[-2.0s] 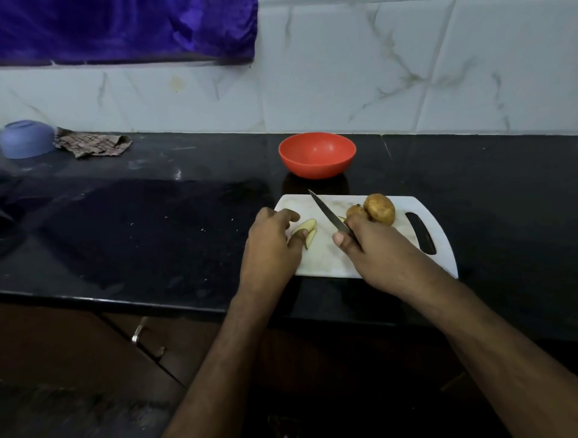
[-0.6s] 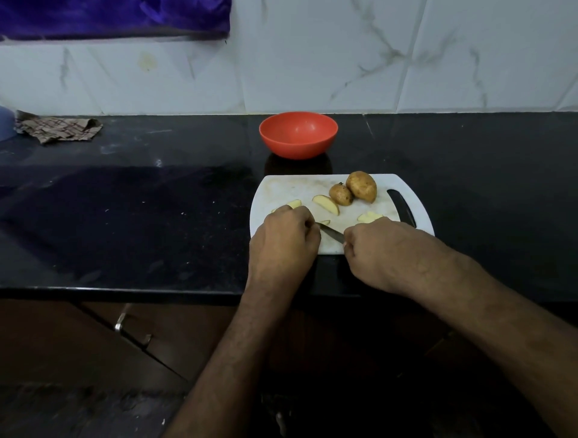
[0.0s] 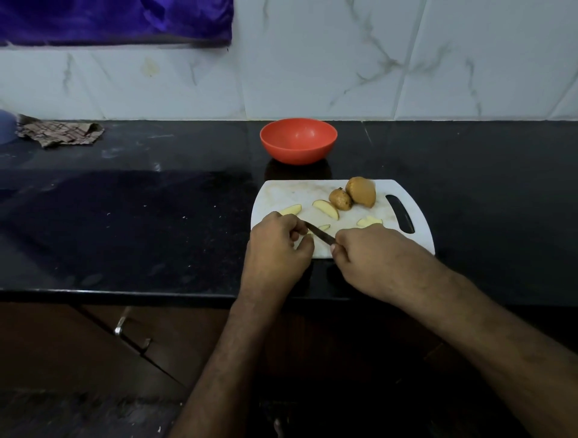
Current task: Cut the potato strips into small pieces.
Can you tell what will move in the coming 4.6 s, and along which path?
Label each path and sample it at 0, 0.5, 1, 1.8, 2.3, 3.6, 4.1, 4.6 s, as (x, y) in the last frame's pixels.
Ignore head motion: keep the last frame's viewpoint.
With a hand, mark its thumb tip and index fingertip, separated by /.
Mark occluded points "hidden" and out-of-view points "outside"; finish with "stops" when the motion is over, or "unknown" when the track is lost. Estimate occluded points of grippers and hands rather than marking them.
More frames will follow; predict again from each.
black-handled kitchen knife: (329, 239) (343, 252) (317, 210) (350, 198) (323, 213) (328, 236) (328, 239) (331, 241)
potato wedge: (290, 210) (290, 210) (290, 210) (293, 218) (296, 224) (309, 227) stops
left hand: (307, 233)/(306, 229) (299, 229)/(302, 232) (310, 227)/(310, 224) (323, 207)/(320, 210) (301, 221)/(291, 230) (324, 237)/(301, 238) (320, 249)/(326, 229) (321, 244)/(325, 228)
right hand: (330, 242)/(343, 254) (347, 257)/(359, 268) (315, 227)/(307, 216) (352, 211)/(344, 208) (314, 224)/(318, 219) (326, 238)/(338, 247) (328, 242)/(345, 256) (329, 243)/(346, 255)

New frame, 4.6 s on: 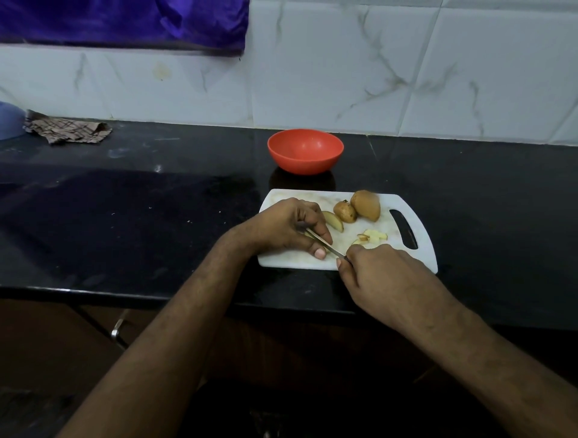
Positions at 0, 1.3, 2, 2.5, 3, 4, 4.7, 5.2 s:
black-handled kitchen knife: (336, 253) (360, 272) (328, 221) (344, 219) (371, 256) (359, 265) (365, 272) (365, 266)
potato wedge: (315, 238) (320, 239) (321, 237) (331, 251) (334, 250) (335, 249) (324, 249) (339, 249)
left hand: (325, 255)/(330, 239) (325, 254)/(330, 239) (312, 242)/(316, 220) (313, 221)/(312, 214) (335, 250)/(334, 240) (334, 246)/(333, 240) (329, 245)/(326, 237) (338, 250)/(356, 244)
right hand: (334, 255)/(349, 268) (361, 279)/(384, 294) (317, 250)/(331, 237) (341, 250)/(346, 237) (370, 265)/(370, 277) (363, 275)/(368, 279) (372, 281)/(377, 291) (370, 271)/(378, 276)

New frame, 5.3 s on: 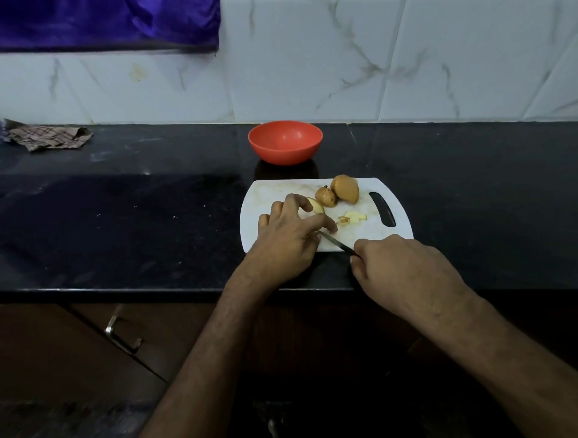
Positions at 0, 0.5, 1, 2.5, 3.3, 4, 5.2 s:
black-handled kitchen knife: (345, 247) (342, 236) (324, 246) (329, 239) (335, 203) (329, 206) (314, 236)
potato wedge: (319, 232) (310, 232) (305, 234) (306, 232) (309, 230) hidden hidden
thin potato slice: (279, 211) (279, 211) (279, 211) (279, 211) (287, 211) (294, 212) (287, 229)
left hand: (319, 233)/(336, 225) (314, 235)/(300, 214) (305, 234)/(302, 231) (296, 227)/(302, 226) (305, 227)/(312, 227) (300, 214)/(301, 202) (291, 226)/(292, 222)
right hand: (350, 250)/(358, 256) (345, 240)/(362, 255) (325, 250)/(335, 260) (325, 243)/(338, 254) (328, 223)/(330, 206) (327, 217)/(326, 205) (314, 237)/(327, 254)

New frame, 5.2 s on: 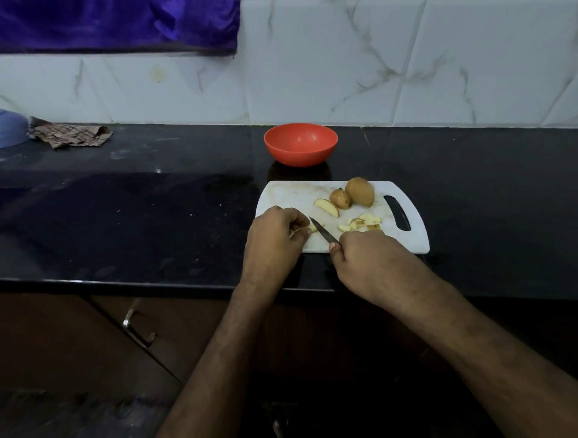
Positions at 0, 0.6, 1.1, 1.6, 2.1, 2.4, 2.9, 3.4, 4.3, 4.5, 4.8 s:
black-handled kitchen knife: (330, 238) (328, 240) (327, 241) (331, 249) (339, 241) (344, 238) (327, 239) (314, 242) (350, 207) (379, 211) (390, 207)
thin potato slice: (307, 229) (308, 228) (307, 229) (300, 226) (302, 228) (302, 227) (303, 231) (300, 232) (305, 230) (330, 231) (350, 225)
left hand: (307, 227)/(308, 223) (306, 231)/(307, 224) (305, 229)/(308, 225) (302, 225)/(300, 223) (304, 227)/(301, 219) (304, 228)/(302, 221) (300, 233)/(297, 230) (296, 230)/(296, 234) (312, 227)/(306, 224) (324, 223)/(321, 225) (342, 214)/(349, 214)
right hand: (330, 239)/(343, 256) (328, 250)/(337, 251) (330, 257)/(333, 251) (337, 262)/(340, 264) (341, 248)/(339, 232) (342, 250)/(333, 225) (320, 243)/(328, 247) (321, 255)/(323, 258) (342, 216)/(351, 223) (374, 224)/(370, 213) (387, 222)/(381, 210)

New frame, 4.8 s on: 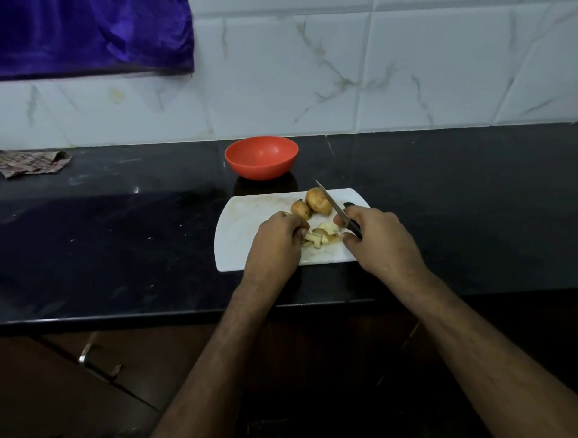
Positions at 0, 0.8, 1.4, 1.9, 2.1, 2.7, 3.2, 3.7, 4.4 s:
black-handled kitchen knife: (344, 216) (342, 202) (322, 208) (289, 248) (288, 257) (275, 241) (279, 246) stops
potato wedge with skin: hidden hidden (287, 226) (262, 242) (264, 242) (268, 242) stops
left hand: (300, 226)/(307, 225) (315, 232)/(306, 213) (282, 222)/(281, 220) (249, 234)/(254, 222) (252, 240)/(260, 226) (270, 239)/(262, 232) (272, 246)/(273, 214) (271, 247)/(275, 232) (272, 247)/(277, 232)
right hand: (342, 230)/(336, 219) (347, 218)/(336, 211) (313, 224)/(314, 217) (292, 256)/(289, 254) (291, 261)/(291, 265) (274, 243)/(288, 258) (280, 259)/(290, 258) (283, 261)/(291, 259) (287, 261)/(292, 255)

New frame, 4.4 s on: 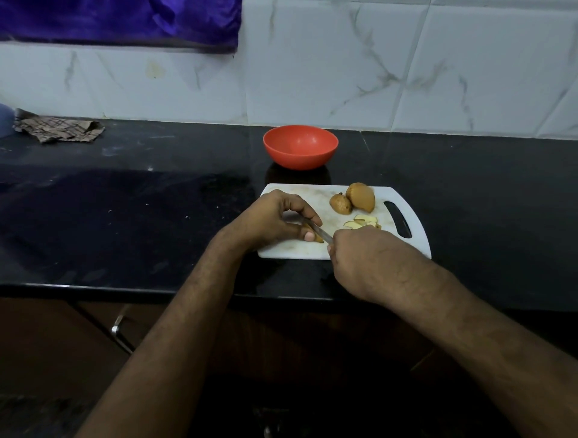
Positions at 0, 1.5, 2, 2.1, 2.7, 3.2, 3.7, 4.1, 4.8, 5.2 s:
black-handled kitchen knife: (326, 237) (346, 262) (323, 202) (331, 201) (336, 205) (356, 238) (341, 252) (337, 250) (331, 243) (339, 254)
left hand: (314, 239)/(321, 224) (305, 231)/(311, 211) (296, 224)/(301, 217) (295, 222)/(300, 217) (299, 212)/(299, 200) (330, 244)/(315, 223) (317, 240)/(318, 228) (323, 237)/(315, 229) (319, 237)/(317, 230) (323, 237)/(317, 225)
right hand: (334, 254)/(336, 248) (348, 270)/(362, 283) (312, 224)/(323, 210) (321, 221)/(330, 209) (329, 220)/(333, 213) (353, 241)/(358, 255) (342, 256)/(343, 255) (336, 253)/(346, 270) (335, 255)/(337, 254) (342, 265)/(350, 273)

